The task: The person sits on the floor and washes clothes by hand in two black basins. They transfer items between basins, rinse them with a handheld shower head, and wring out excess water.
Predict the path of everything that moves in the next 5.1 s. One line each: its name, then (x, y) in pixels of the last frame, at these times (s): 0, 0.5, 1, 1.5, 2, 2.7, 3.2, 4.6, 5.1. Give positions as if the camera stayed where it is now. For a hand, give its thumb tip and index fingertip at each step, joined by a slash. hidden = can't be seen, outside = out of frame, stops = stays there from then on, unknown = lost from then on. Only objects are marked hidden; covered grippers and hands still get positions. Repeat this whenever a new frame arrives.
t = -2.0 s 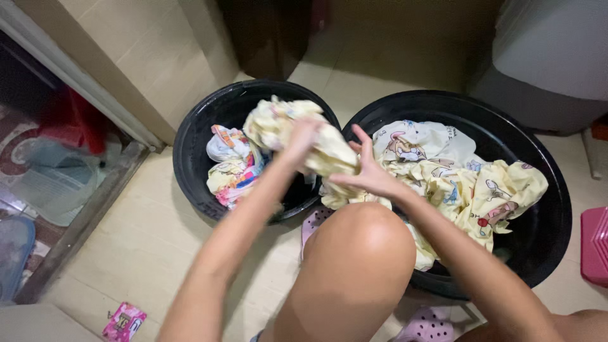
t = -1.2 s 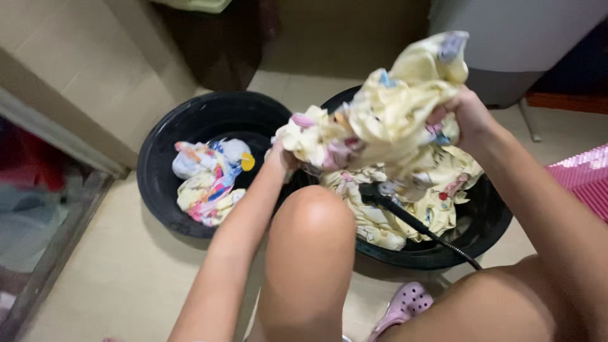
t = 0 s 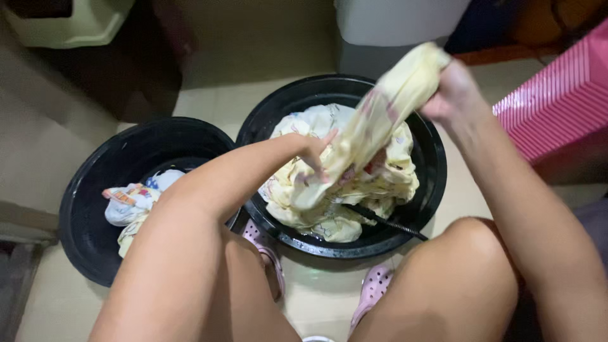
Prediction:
large yellow cartoon-print cloth: (366, 133) (337, 138) (372, 134) (374, 128) (344, 114) (331, 140) (273, 162) stops
multicolored cartoon-print cloth: (131, 202) (131, 202) (131, 202) (131, 202) (131, 202) (131, 202) (136, 217) (171, 159) (288, 142)
left hand: (322, 180)/(331, 132) (345, 66)/(353, 79) (311, 128)/(314, 103) (321, 105)/(321, 106) (270, 62)/(249, 52) (304, 119)/(310, 113) (155, 172)/(155, 174) (166, 76)/(172, 75) (332, 42)/(330, 51)
right hand: (429, 45)/(414, 47) (384, 148)/(397, 98) (416, 67)/(392, 68) (508, 19)/(457, 12) (407, 71)/(401, 67) (340, 116)/(349, 103) (294, 162)/(296, 156) (265, 165)/(260, 124) (326, 77)/(311, 80)

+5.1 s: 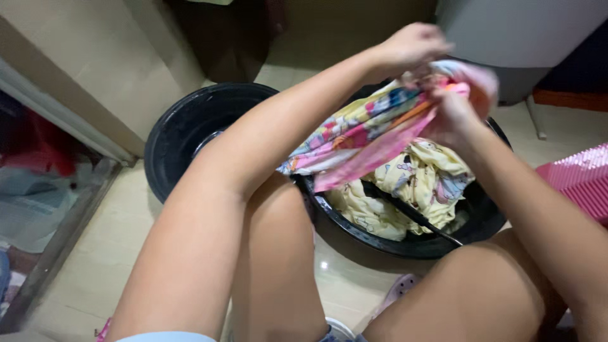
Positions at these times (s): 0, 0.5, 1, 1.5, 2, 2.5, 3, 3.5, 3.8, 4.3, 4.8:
multicolored cartoon-print cloth: (380, 128) (446, 138) (376, 163) (445, 153) (450, 118) (443, 151) (418, 136) (405, 139) stops
small yellow cartoon-print cloth: (201, 174) (201, 174) (201, 174) (201, 174) (201, 174) (201, 174) (201, 174) (201, 174) (201, 174) (197, 167) (221, 136)
left hand: (445, 47)/(439, 56) (352, 151)/(343, 137) (421, 118)/(421, 124) (406, 156)/(408, 135) (392, 44)/(393, 47) (371, 104)/(362, 95) (384, 81)/(372, 87) (341, 112)/(345, 109) (231, 159)/(226, 152) (211, 186)/(173, 173) (212, 132)/(209, 137)
right hand: (430, 79)/(412, 80) outside (422, 176)/(441, 125) (504, 96)/(491, 92) outside (524, 152)/(534, 139) (468, 113)/(491, 94) (384, 140)/(380, 132) (350, 169)/(344, 165) (355, 180)/(354, 178) (367, 159)/(362, 154)

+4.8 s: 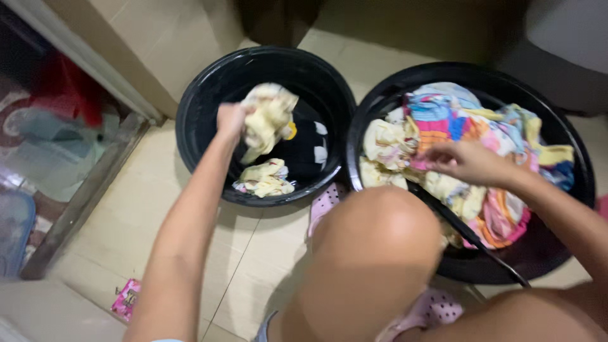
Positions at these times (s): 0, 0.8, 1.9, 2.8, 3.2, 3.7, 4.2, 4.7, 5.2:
small yellow cartoon-print cloth: (266, 116) (497, 182) (454, 181) (424, 194) (427, 214) (436, 215) stops
small yellow cartoon-print cloth: (265, 179) (265, 179) (265, 179) (265, 179) (265, 179) (265, 179) (271, 176) (463, 106) (574, 165)
left hand: (254, 107)/(250, 112) (412, 110)/(436, 83) (459, 151)/(455, 152) (410, 138)/(411, 131) (372, 201)/(375, 190) (283, 140)/(281, 135) (267, 163)/(262, 159) (431, 80)/(425, 76) (497, 104)/(478, 96)
right hand: (429, 168)/(422, 160) (544, 158)/(535, 164) (500, 135)/(503, 137) (438, 218)/(439, 198) (441, 211)/(444, 191) (452, 179)/(445, 171) (443, 181)/(437, 173) (519, 141)/(513, 124) outside

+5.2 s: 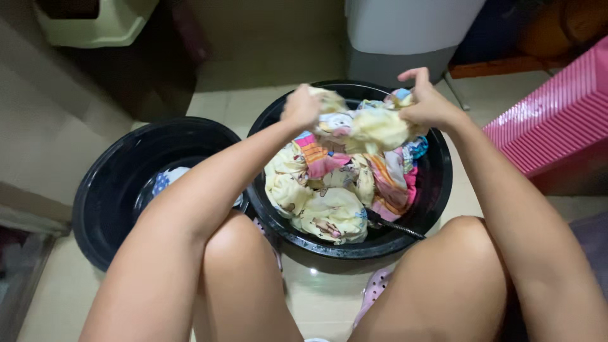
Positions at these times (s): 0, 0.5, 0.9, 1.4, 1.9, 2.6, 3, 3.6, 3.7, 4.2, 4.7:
small yellow cartoon-print cloth: (366, 122) (369, 142) (379, 120) (361, 146) (366, 135) (344, 159) stops
black plush toy with blue polka-dot outfit: (169, 181) (169, 181) (169, 181) (169, 181) (169, 181) (169, 181) (199, 182) (192, 181) (194, 187) (198, 192) (325, 113)
left hand: (319, 98)/(308, 98) (340, 99)/(349, 100) (350, 121)/(348, 112) (329, 106)/(309, 91) (316, 117)/(298, 112) (260, 132)/(252, 133) (204, 192)/(179, 189) (219, 192)/(191, 188) (215, 193)/(195, 194) (176, 160)/(177, 163) (291, 17)/(283, 23)
right hand: (402, 115)/(404, 79) (367, 143)/(369, 126) (410, 77)/(401, 78) (429, 125)/(432, 96) (424, 126)/(436, 95) (368, 148)/(362, 126) (346, 169)/(337, 158) (341, 169)/(335, 162) (341, 170)/(335, 162) (345, 144)/(343, 139) (347, 112)/(345, 71)

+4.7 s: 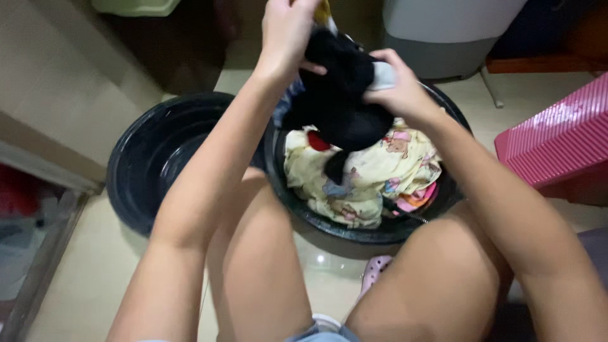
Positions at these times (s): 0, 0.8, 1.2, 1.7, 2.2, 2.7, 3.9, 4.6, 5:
black plush toy with blue polka-dot outfit: (334, 95) (355, 138) (352, 135) (352, 142) (350, 140) (354, 142) (354, 152) (357, 149) (351, 148)
black handheld shower head: (391, 207) (379, 189) (373, 180) (392, 72) (354, 71) (353, 77) (343, 89) (371, 84) (431, 66)
left hand: (317, 1)/(308, 7) (331, 175)/(341, 154) (327, 176)/(338, 155) (358, 124)/(355, 129) (327, 144)/(304, 126) (329, 119)/(321, 124) (322, 133)/(307, 125) (331, 118)/(325, 127) (325, 121)/(303, 103)
right hand: (363, 103)/(366, 62) (363, 208)/(372, 204) (369, 191)/(389, 189) (410, 110)/(417, 110) (374, 111)/(378, 107) (375, 111)/(375, 102) (361, 122)/(371, 116) (391, 121)/(396, 114) (441, 116)/(450, 113)

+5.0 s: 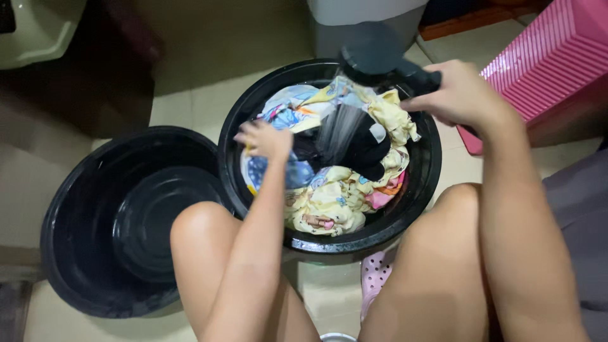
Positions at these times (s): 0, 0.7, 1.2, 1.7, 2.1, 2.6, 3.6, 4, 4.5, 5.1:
black plush toy with blue polka-dot outfit: (318, 154) (320, 159) (286, 148) (278, 166) (278, 168) (279, 167) (298, 176) stops
black handheld shower head: (382, 57) (386, 61) (331, 57) (302, 79) (296, 86) (290, 83) (310, 108) (315, 100) (308, 105) (315, 105)
left hand: (284, 134)/(256, 120) (367, 156)/(354, 114) (269, 144)/(259, 145) (261, 182)/(257, 187) (261, 184)/(257, 183) (260, 184)/(258, 186) (334, 202)/(322, 174) (334, 205)/(323, 176) (336, 202)/(322, 172) (322, 190)/(315, 160)
right hand: (405, 109)/(414, 103) (411, 105)/(424, 101) (356, 110)/(360, 100) (333, 126)/(339, 116) (329, 128)/(337, 120) (322, 130)/(331, 120) (344, 141)/(360, 134) (349, 139)/(360, 132) (347, 141)/(353, 131) (350, 141)/(356, 130)

